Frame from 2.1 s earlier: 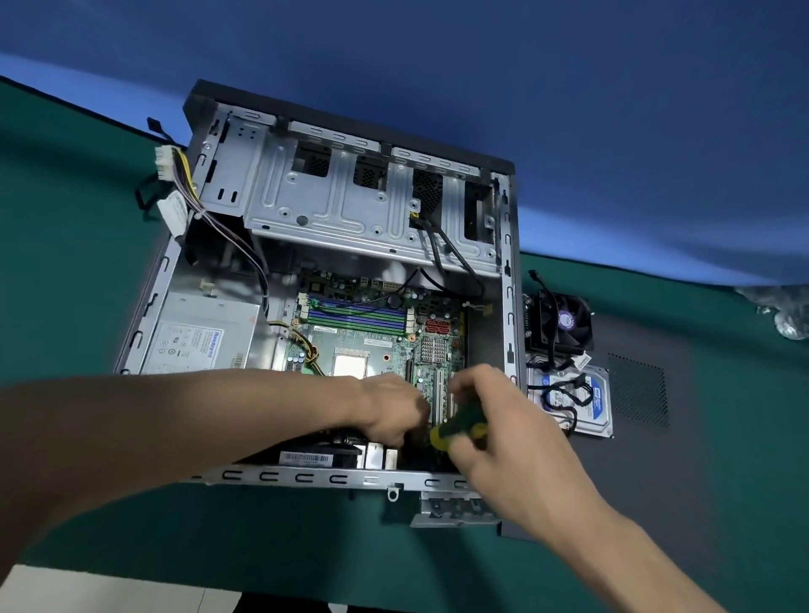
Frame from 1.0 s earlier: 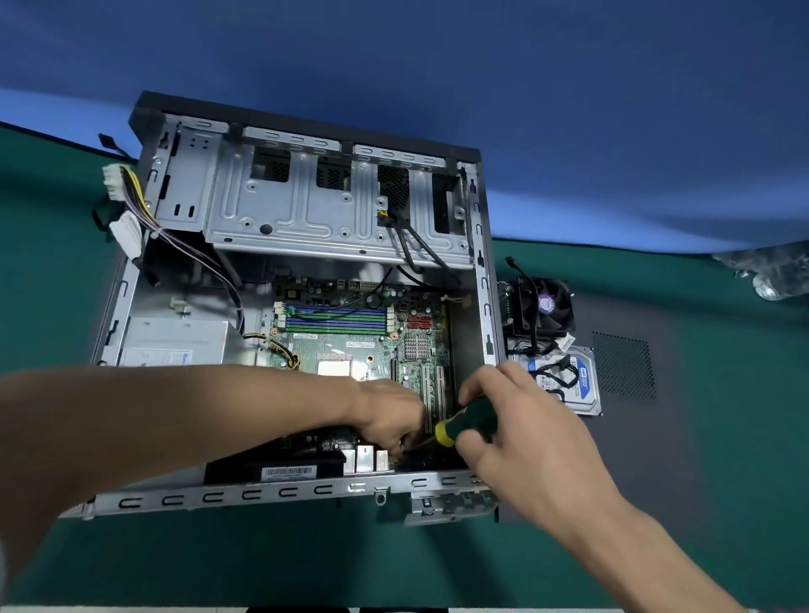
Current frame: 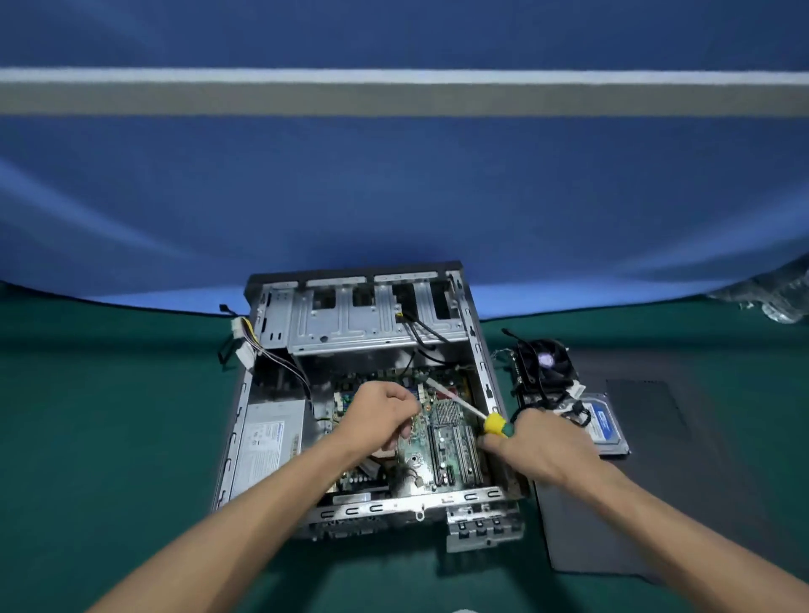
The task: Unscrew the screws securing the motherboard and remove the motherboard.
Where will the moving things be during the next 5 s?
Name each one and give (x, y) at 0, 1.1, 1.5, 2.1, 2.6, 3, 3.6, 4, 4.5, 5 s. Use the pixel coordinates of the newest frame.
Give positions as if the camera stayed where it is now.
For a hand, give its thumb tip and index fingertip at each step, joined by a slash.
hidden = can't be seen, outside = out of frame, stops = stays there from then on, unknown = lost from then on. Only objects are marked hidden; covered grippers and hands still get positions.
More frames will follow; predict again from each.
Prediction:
green and yellow screwdriver: (494, 423) (573, 392) (554, 393) (499, 387) (500, 390) (542, 391) (491, 364) (470, 433) (467, 458) (467, 455)
left hand: (413, 408)/(417, 416) (539, 390)/(536, 404) (485, 368)/(495, 382) (479, 355)/(483, 374) (479, 357)/(485, 369) (500, 380)/(511, 342) (470, 384)/(478, 385) (450, 451)/(477, 428) (440, 473)/(453, 478) (439, 466)/(449, 475)
right hand: (477, 432)/(520, 454) (544, 396)/(554, 401) (530, 398)/(534, 404) (501, 394)/(499, 394) (498, 394)/(499, 397) (524, 398)/(538, 409) (494, 342)/(512, 328) (460, 409)/(474, 408) (457, 437)/(469, 437) (455, 434)/(464, 433)

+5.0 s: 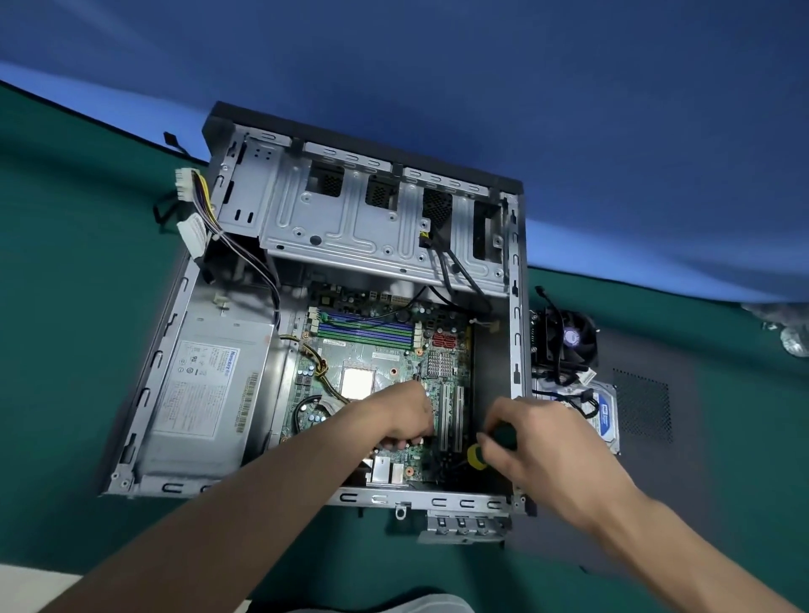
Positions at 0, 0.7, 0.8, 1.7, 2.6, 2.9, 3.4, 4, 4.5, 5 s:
left hand: (419, 426)/(426, 437) (419, 418)/(423, 432) (418, 418)/(424, 431) (414, 410)/(422, 423) (418, 415)/(422, 428) (417, 414)/(423, 426) (425, 420)/(438, 431) (432, 444)/(432, 451) (429, 452)/(426, 457) (431, 445)/(429, 450)
right hand: (470, 427)/(477, 423) (469, 411)/(481, 422) (470, 413)/(473, 405) (464, 447)/(478, 433) (478, 430)/(486, 414) (467, 437)/(477, 422) (469, 435)/(469, 415) (465, 443)/(464, 423) (469, 455)/(473, 436) (472, 452)/(484, 438)

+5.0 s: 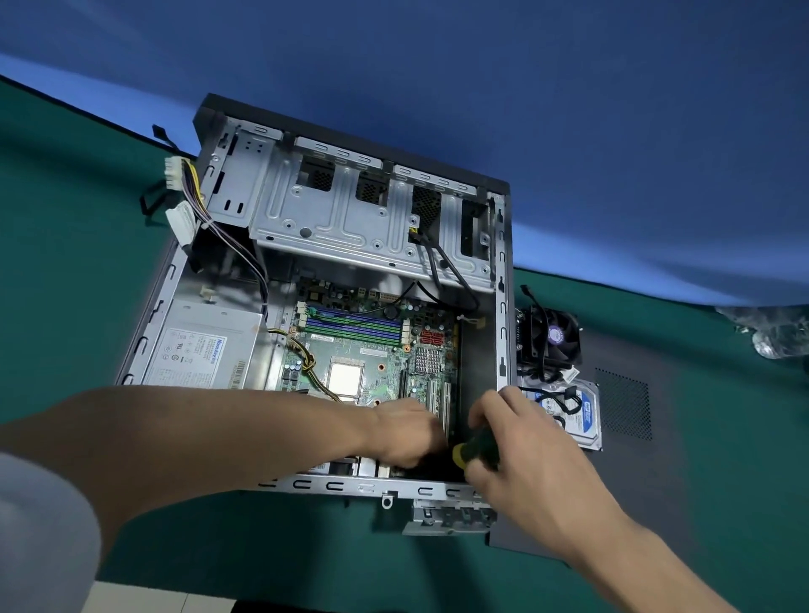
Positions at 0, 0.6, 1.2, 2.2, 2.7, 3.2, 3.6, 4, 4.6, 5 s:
green and yellow screwdriver: (463, 455) (469, 455) (472, 455) (489, 451) (479, 451) (470, 453) (466, 454) (465, 454) (459, 453) (471, 453)
left hand: (418, 440)/(416, 445) (420, 450)/(421, 443) (431, 454)/(427, 447) (424, 456)/(428, 449) (421, 430)/(425, 427) (416, 442)/(404, 439) (415, 442)/(406, 437) (416, 440)/(407, 435) (412, 436)/(409, 433) (410, 449)/(402, 447)
right hand: (458, 440)/(470, 426) (466, 428)/(474, 420) (471, 441)/(479, 428) (494, 432)/(503, 422) (480, 442)/(497, 431) (475, 452)/(486, 441) (469, 451)/(480, 440) (470, 456)/(482, 446) (455, 424)/(479, 422) (453, 437)/(469, 431)

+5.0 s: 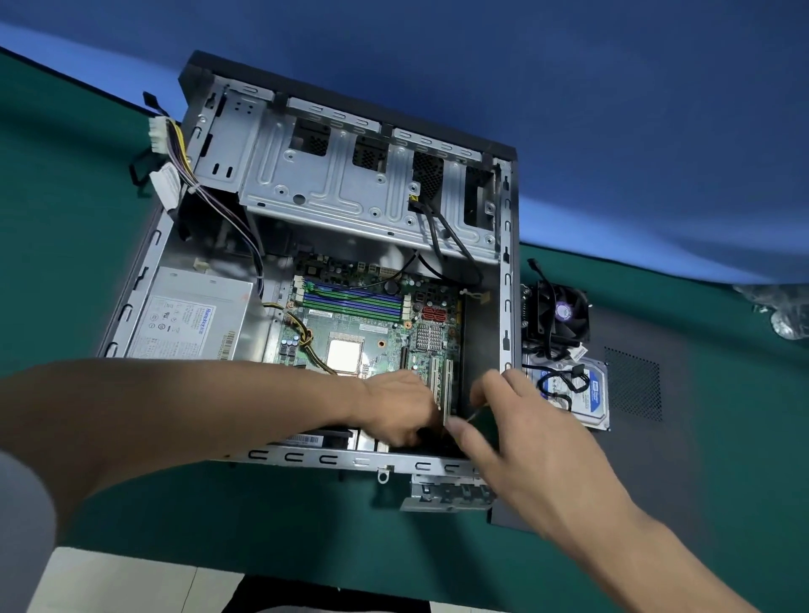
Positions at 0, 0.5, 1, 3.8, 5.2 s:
green and yellow screwdriver: (470, 427) (473, 425) (463, 432) (522, 385) (395, 355)
left hand: (411, 427)/(403, 424) (432, 422)/(427, 427) (424, 429)/(434, 428) (433, 411)/(438, 413) (387, 360)/(378, 360)
right hand: (452, 411)/(469, 405) (455, 408)/(468, 399) (455, 406)/(466, 403) (555, 374)/(559, 374) (447, 411)/(444, 404)

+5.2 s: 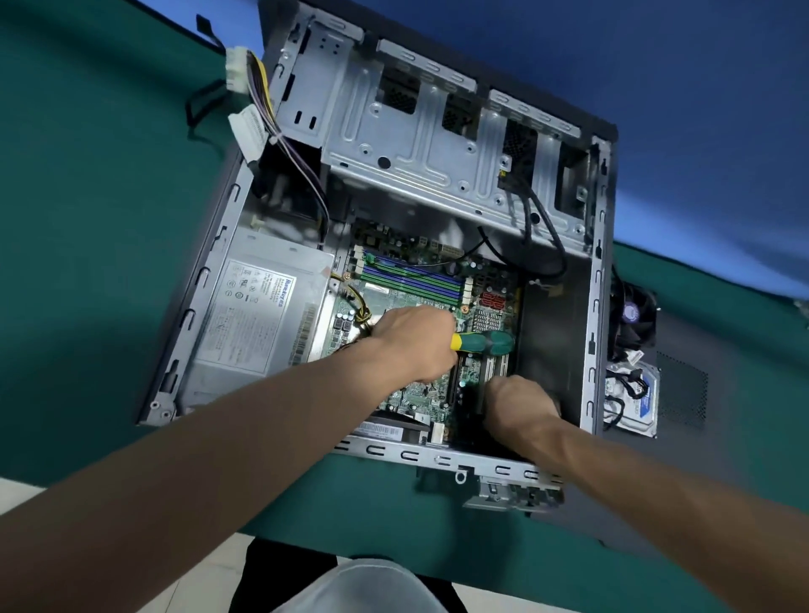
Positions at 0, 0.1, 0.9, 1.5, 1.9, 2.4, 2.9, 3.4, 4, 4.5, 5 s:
right hand: (501, 404)/(495, 396) (495, 406)/(490, 396) (477, 402)/(470, 404) (473, 406)/(464, 412) (471, 408)/(461, 413) (474, 403)/(460, 407) (472, 407)/(464, 415) (474, 408)/(466, 409) (473, 416)/(464, 421) (479, 424)/(471, 427) (478, 432)/(477, 431)

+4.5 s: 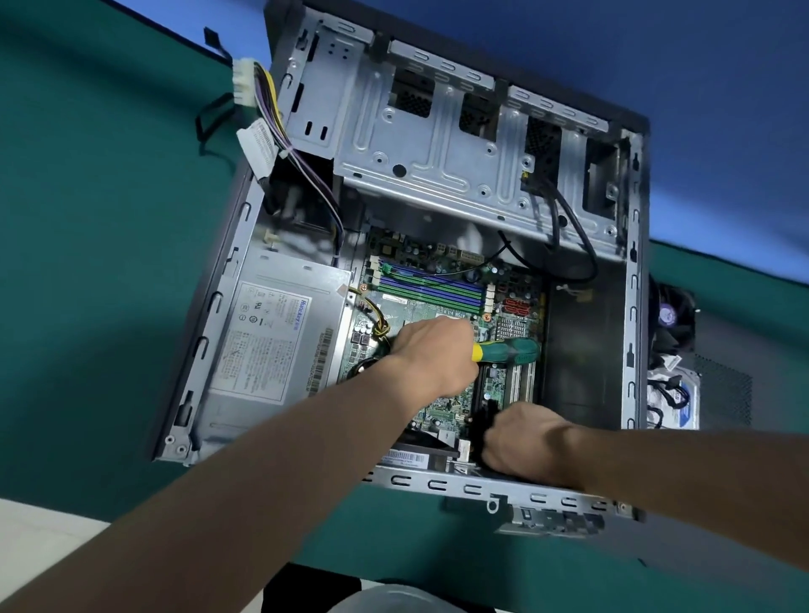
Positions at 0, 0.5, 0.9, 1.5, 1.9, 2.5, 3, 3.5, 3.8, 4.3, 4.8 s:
green and yellow screwdriver: (478, 353) (477, 352) (473, 340) (439, 308) (423, 315) (425, 324) (429, 323) (433, 329) (483, 344) (563, 420) (554, 412)
small silver screw: hidden hidden hidden (510, 361) hidden hidden hidden hidden (605, 400) (585, 366) (573, 347)
left hand: (464, 355)/(459, 356) (463, 356)/(458, 358) (466, 348)/(456, 348) (451, 325)/(446, 331) (433, 328)/(424, 328) (425, 342)/(419, 338) (431, 337)/(419, 337) (447, 345)/(432, 348) (496, 356)/(478, 376) (566, 414)/(552, 441) (561, 408)/(537, 425)
right hand: (506, 439)/(498, 441) (506, 447)/(505, 446) (499, 428)/(500, 427) (515, 363)/(520, 357) (498, 373)/(492, 375) (463, 372)/(451, 371) (459, 376)/(454, 362) (489, 369)/(484, 380) (597, 396)/(615, 396) (629, 466)/(637, 478) (587, 351)/(572, 356)

